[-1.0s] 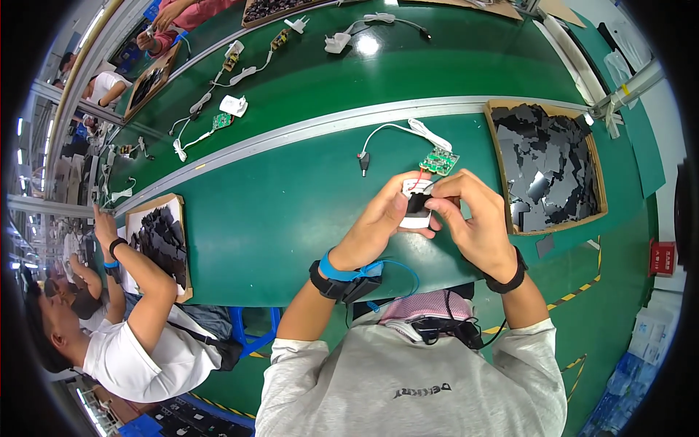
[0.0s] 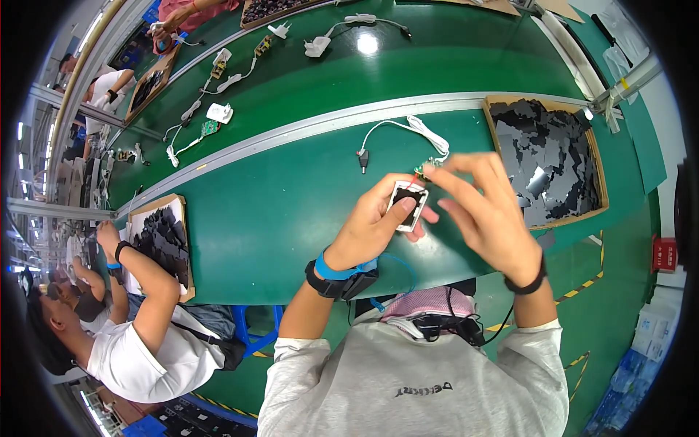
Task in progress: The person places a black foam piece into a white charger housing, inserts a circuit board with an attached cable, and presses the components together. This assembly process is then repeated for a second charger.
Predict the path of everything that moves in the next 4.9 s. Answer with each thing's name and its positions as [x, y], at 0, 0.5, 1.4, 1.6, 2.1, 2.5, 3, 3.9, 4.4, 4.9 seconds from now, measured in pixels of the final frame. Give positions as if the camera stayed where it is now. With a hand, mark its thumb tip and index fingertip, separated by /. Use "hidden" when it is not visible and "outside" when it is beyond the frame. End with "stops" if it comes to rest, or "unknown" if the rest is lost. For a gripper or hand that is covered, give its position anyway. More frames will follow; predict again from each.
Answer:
white charger housing: [406, 205] [411, 195] [425, 176] [425, 174] [425, 179] [428, 186] [427, 185] [419, 180] [423, 191] [420, 193]
circuit board with white cable: [427, 170] [467, 194] [431, 184] [429, 184] [427, 186] [440, 200] [438, 197] [421, 188] hidden hidden
left hand: [413, 199]/[423, 182] [411, 199]/[416, 186] [408, 173]/[424, 147] [408, 171]/[424, 145] [409, 175]/[430, 158] [432, 209]/[438, 179] [433, 209]/[436, 180] [407, 181]/[422, 165] [437, 211]/[438, 187] [437, 209]/[436, 186]
right hand: [450, 202]/[435, 173] [462, 221]/[453, 195] [452, 206]/[441, 181] [449, 203]/[437, 179] [445, 205]/[437, 189] [454, 194]/[458, 161] [451, 197]/[461, 177] [449, 201]/[445, 198] [446, 205]/[454, 173] [444, 207]/[451, 178]

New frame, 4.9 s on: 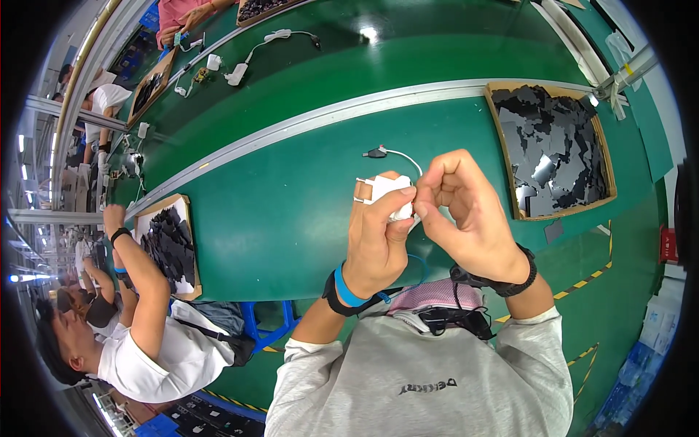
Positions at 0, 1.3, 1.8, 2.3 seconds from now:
white charger housing: [391, 196] [385, 192] [387, 200] [360, 187]
circuit board with white cable: hidden [386, 196] [387, 204] [363, 195]
left hand: [412, 212]/[407, 188] [394, 207]/[385, 167] [397, 215]/[386, 171] [376, 211]/[360, 164]
right hand: [418, 211]/[423, 178] [404, 206]/[396, 187] [404, 215]/[394, 198] [412, 219]/[402, 187]

